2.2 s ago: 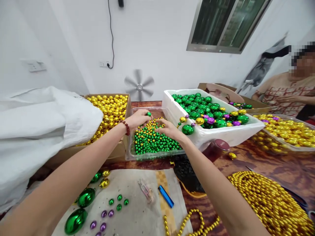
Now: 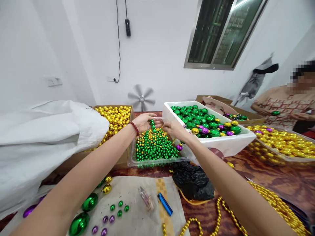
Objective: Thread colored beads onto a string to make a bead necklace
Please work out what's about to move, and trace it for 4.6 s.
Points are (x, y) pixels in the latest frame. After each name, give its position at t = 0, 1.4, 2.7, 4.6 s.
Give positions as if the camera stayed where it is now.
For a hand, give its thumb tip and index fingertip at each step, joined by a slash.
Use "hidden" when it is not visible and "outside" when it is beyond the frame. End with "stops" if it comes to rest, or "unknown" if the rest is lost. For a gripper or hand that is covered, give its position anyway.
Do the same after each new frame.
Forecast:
string of green beads: (153, 125) (166, 74) (164, 122) hidden
left hand: (155, 119)/(156, 114) (162, 134)/(164, 132) (149, 125)/(150, 128) (147, 112)/(150, 113)
right hand: (162, 127)/(164, 131) (166, 68)/(167, 71) (161, 118)/(163, 122) (218, 60)/(216, 57)

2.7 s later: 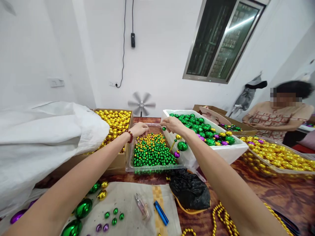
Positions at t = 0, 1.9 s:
left hand: (149, 131)/(150, 133) (148, 118)/(150, 120)
right hand: (161, 125)/(163, 128) (213, 78)/(212, 76)

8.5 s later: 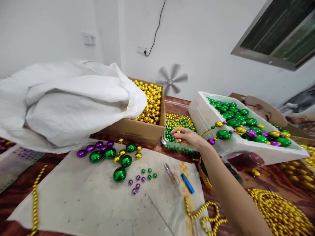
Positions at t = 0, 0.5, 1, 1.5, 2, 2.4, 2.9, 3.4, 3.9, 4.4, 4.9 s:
long needle with thread: (157, 211) (157, 211) (157, 211) (158, 211) (161, 214) (160, 211) (157, 212) (157, 213) (157, 214) (159, 210) (170, 220)
handful of small gold beads: (178, 136) (157, 148) (137, 158) (141, 162) stops
right hand: (170, 136)/(169, 135) (144, 162)/(140, 160) (139, 160)/(137, 158) (175, 228)/(173, 228) (179, 233)/(175, 232) (180, 231)/(174, 231) (176, 229)/(171, 231) unknown

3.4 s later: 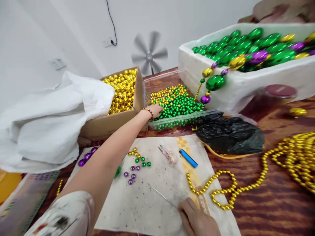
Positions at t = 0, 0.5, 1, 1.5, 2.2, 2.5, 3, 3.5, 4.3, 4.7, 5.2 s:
long needle with thread: (165, 196) (164, 197) (164, 194) (171, 203) (140, 216) (140, 218) (134, 201) (133, 203) (131, 203) (124, 204) (126, 204)
small green bead: hidden hidden hidden (129, 167) (109, 194) (108, 198) (134, 222) (133, 224) (131, 226) (124, 229) (124, 227)
large purple bead: (82, 163) (82, 163) (82, 163) (82, 163) (82, 163) (82, 163) (82, 163) (82, 173) (102, 194) (90, 190) (87, 198)
left hand: (158, 115)/(161, 114) (159, 112)/(161, 111) (140, 162)/(141, 162) (127, 171)/(128, 166) (108, 195)/(114, 187) (107, 199)/(114, 190) (78, 174)/(79, 168) (79, 172)/(83, 169) (98, 201)/(100, 186) (81, 197)/(88, 181) (76, 208)/(86, 187)

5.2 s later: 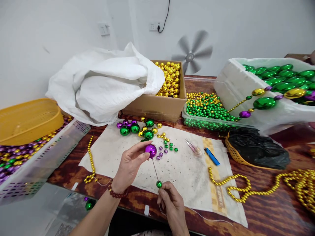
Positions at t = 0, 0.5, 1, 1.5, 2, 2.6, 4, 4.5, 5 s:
long needle with thread: (155, 170) (160, 171) (178, 165) (177, 162) (166, 160) (166, 161) hidden hidden (288, 194)
small green bead: (159, 184) (160, 176) (182, 185) (183, 183) (175, 182) (174, 183) hidden hidden (106, 163)
large purple bead: (151, 151) (160, 164) (180, 177) (181, 175) (171, 171) (171, 172) hidden hidden (111, 165)
small gold bead: hidden hidden hidden hidden (173, 143) (172, 147) hidden hidden (120, 169)
left hand: (150, 153)/(150, 142) (156, 165)/(158, 150) (164, 147)/(166, 147) (171, 138)/(171, 139) (166, 141)/(167, 140) (166, 145)/(166, 142) (137, 168)/(136, 169) (114, 159)/(119, 157) (148, 149)/(141, 140)
right hand: (161, 187)/(159, 192) (161, 179)/(160, 183) (182, 190)/(179, 193) (184, 188)/(180, 191) (178, 188)/(174, 191) (175, 190)/(172, 193) unknown

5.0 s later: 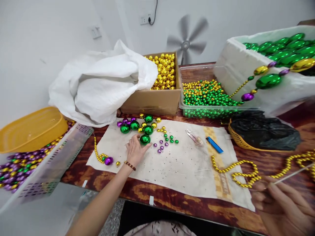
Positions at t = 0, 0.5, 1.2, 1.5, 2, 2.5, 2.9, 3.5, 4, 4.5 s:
long needle with thread: (293, 174) (192, 161) (166, 165) (165, 164) (166, 165) (167, 166) (166, 166) (167, 167) hidden hidden
large green bead: (145, 139) (152, 146) (159, 140) (161, 142) (164, 145) (168, 151) (167, 151) (168, 151) (169, 155) (178, 158)
left hand: (149, 143)/(141, 136) (154, 151)/(149, 135) (160, 147)/(156, 130) (161, 149)/(158, 131) (164, 153)/(161, 135) (169, 161)/(166, 140) (167, 161)/(164, 140) (169, 161)/(166, 140) (170, 164)/(168, 145) (175, 162)/(172, 144)
right hand: (259, 181)/(259, 179) (191, 180)/(188, 179) (171, 180)/(167, 182) (170, 179)/(166, 180) (169, 176)/(165, 178) (167, 171)/(164, 174) (166, 172)/(163, 174) (167, 173)/(163, 175) (169, 170)/(164, 173) (179, 168)/(176, 170)

